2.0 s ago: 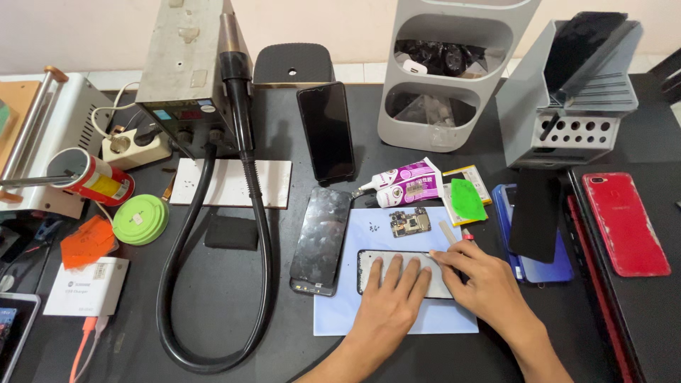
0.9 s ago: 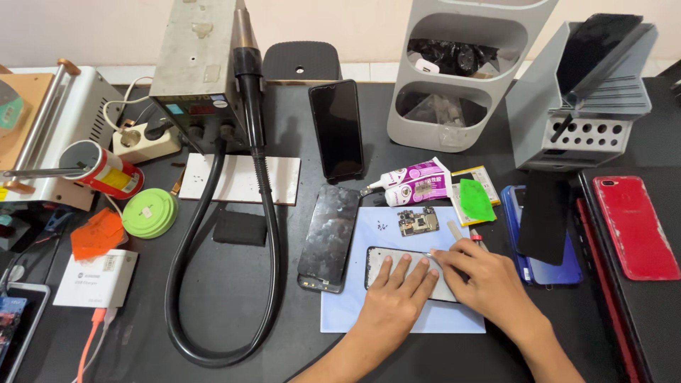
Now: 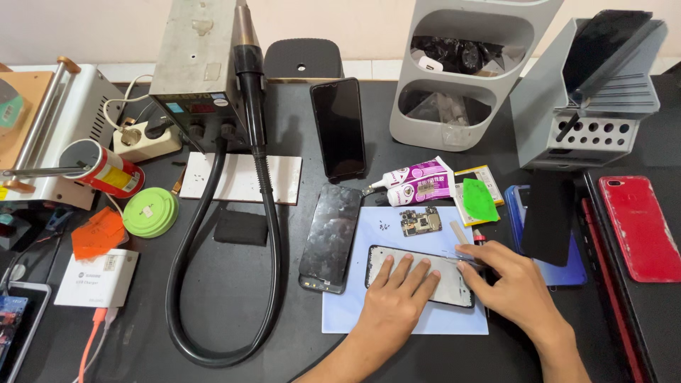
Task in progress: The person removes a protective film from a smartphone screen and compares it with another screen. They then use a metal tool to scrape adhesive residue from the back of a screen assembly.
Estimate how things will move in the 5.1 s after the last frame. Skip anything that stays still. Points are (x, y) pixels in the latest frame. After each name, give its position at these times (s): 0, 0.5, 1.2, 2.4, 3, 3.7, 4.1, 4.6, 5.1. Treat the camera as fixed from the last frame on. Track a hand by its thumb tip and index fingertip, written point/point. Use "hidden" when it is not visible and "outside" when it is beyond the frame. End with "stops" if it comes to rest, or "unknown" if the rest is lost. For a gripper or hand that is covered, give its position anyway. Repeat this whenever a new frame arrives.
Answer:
right hand: (462, 268)/(462, 250) (470, 263)/(472, 254) (472, 264)/(474, 255) (462, 267)/(464, 260) (465, 267)/(469, 262) (471, 264)/(472, 257) (472, 267)/(477, 260) (471, 267)/(476, 259) (470, 267)/(470, 258)

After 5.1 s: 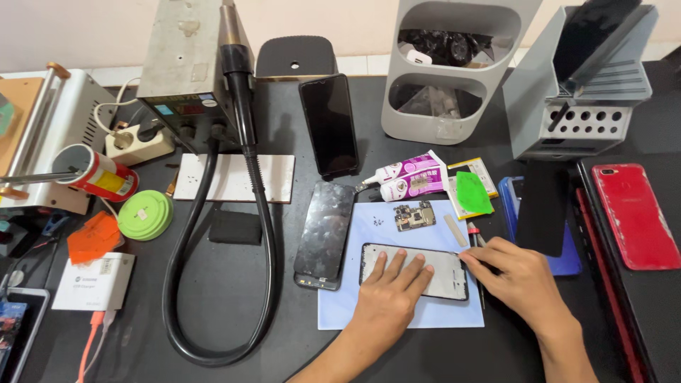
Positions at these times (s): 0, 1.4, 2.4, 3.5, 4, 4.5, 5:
small thin metal scraping blade: (461, 254) (449, 255) (463, 254) (452, 255) (462, 238) (470, 241) (465, 247)
right hand: (467, 260)/(468, 251) (457, 263)/(458, 253) (467, 261)/(469, 251) (459, 262)/(462, 252) (467, 246)/(469, 234) (469, 249)/(475, 238) (456, 255)/(463, 251)

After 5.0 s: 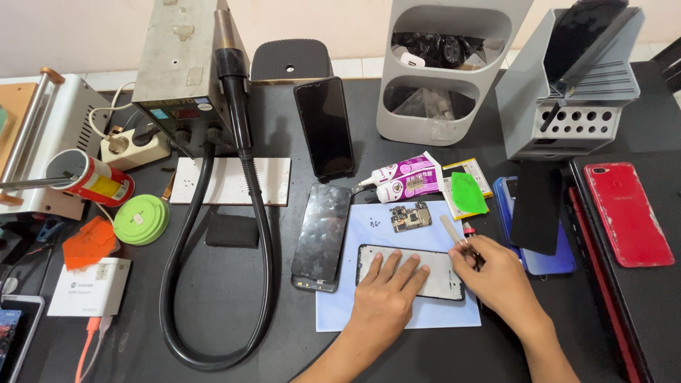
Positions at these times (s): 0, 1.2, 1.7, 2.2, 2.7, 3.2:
small thin metal scraping blade: (461, 247) (443, 255) (443, 255) (439, 253) (449, 253) (439, 252)
right hand: (452, 256)/(460, 251) (455, 264)/(450, 254) (456, 265)/(451, 254) (453, 264)/(446, 253) (458, 262)/(455, 251) (450, 261)/(444, 251)

